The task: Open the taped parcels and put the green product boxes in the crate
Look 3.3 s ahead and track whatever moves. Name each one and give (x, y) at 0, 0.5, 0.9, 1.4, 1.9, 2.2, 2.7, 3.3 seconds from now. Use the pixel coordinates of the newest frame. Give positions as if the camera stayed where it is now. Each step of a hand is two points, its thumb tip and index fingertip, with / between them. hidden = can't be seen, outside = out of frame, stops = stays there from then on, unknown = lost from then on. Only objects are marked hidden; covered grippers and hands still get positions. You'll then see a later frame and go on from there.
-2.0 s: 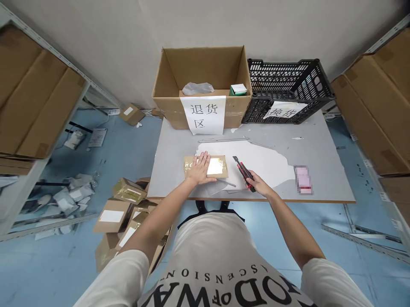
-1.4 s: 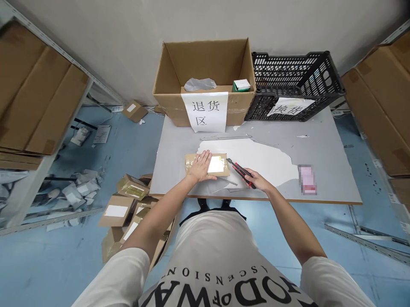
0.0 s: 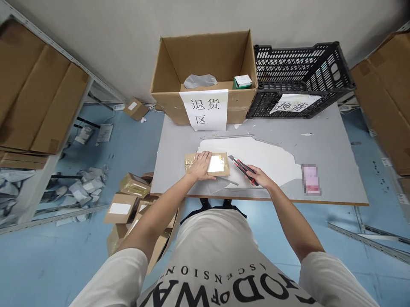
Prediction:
red and black utility knife: (244, 170) (243, 170) (245, 167) (246, 166) (246, 169) (245, 172) (246, 176) (253, 165)
right hand: (246, 172)/(242, 167) (245, 172)/(240, 167) (246, 168)/(240, 163) (245, 167)/(239, 163) (246, 170)/(240, 167) (246, 173)/(241, 168) (247, 179)/(241, 174) (253, 169)/(254, 165)

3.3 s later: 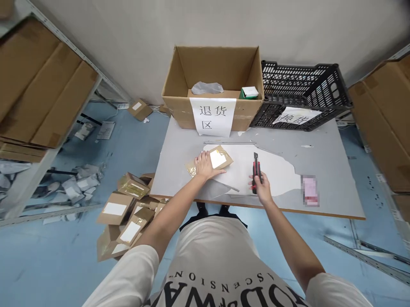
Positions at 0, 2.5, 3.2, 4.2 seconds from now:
red and black utility knife: (256, 172) (234, 156) (245, 168) (246, 176)
left hand: (222, 168)/(207, 151) (188, 170)/(189, 167) (209, 175)/(206, 150) (208, 175)/(206, 152)
right hand: (256, 176)/(257, 172) (233, 157)/(232, 157) (245, 171)/(244, 160) (248, 179)/(243, 170)

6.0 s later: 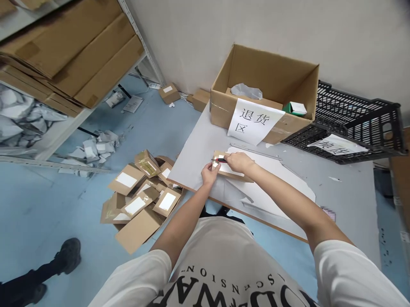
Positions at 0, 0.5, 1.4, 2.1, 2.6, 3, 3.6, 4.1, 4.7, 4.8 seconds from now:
small taped cardboard parcel: (232, 167) (235, 167) (238, 168) (237, 167) (244, 167) stops
red and black utility knife: (223, 158) (234, 161) (271, 176) (291, 189) (279, 189) (279, 187) (281, 191) (278, 198) (286, 195) (297, 191)
left hand: (219, 165)/(214, 163) (221, 164)/(215, 162) (225, 165)/(219, 164) (225, 165)/(219, 163) (233, 167)/(235, 156) (236, 178)/(237, 155) (234, 179)/(238, 156) stops
right hand: (229, 162)/(228, 162) (240, 164)/(237, 163) (275, 179)/(271, 177) (292, 195)/(287, 187) (277, 189)/(271, 185) (275, 186)/(270, 182) (278, 191)/(271, 186) (278, 200)/(270, 195) (287, 199)/(281, 192) (295, 195)/(294, 189)

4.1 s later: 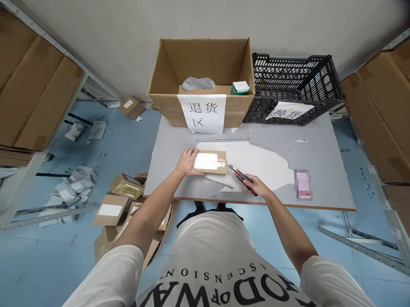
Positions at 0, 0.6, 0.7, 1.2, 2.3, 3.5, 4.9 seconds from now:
red and black utility knife: (243, 179) (252, 173) (262, 165) (270, 170) stops
left hand: (202, 174)/(200, 151) (203, 175)/(200, 151) (203, 176)/(199, 150) (195, 161)/(186, 149) (196, 163)/(186, 159) (197, 166)/(183, 158) (219, 186)/(216, 162)
right hand: (244, 181)/(240, 178) (253, 176)/(250, 171) (262, 170)/(262, 164) (268, 179)/(273, 171) (204, 161)/(201, 151) (189, 159)/(183, 154) (220, 158)/(219, 150)

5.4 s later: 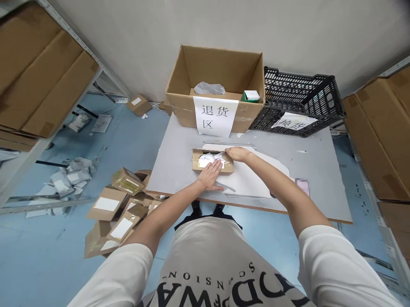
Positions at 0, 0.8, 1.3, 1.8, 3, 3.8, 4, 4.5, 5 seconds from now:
left hand: (226, 191)/(225, 166) (190, 173)/(196, 156) unknown
right hand: (229, 154)/(229, 155) (218, 158)/(216, 150) unknown

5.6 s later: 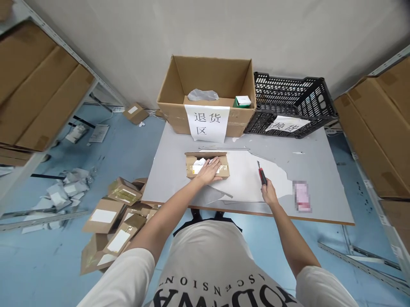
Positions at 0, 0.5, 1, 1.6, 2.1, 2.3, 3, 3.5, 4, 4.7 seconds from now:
red and black utility knife: (263, 177) (244, 178) (246, 178) (244, 175) (258, 174) (267, 181) (264, 187) stops
left hand: (222, 179)/(223, 164) (222, 182)/(223, 168) (222, 182)/(223, 169) (222, 182)/(224, 170) (221, 179)/(223, 168) (214, 178)/(218, 166) (194, 179)/(196, 183) (195, 174)/(188, 167) (197, 170)/(190, 160) (187, 170)/(189, 162)
right hand: (263, 184)/(263, 178) (247, 180)/(244, 179) (248, 179)/(245, 178) (245, 178)/(243, 179) (260, 178)/(258, 177) (267, 185)/(270, 181) (250, 177)/(255, 170) (214, 174)/(220, 163) (223, 171)/(223, 167) (227, 165)/(230, 153)

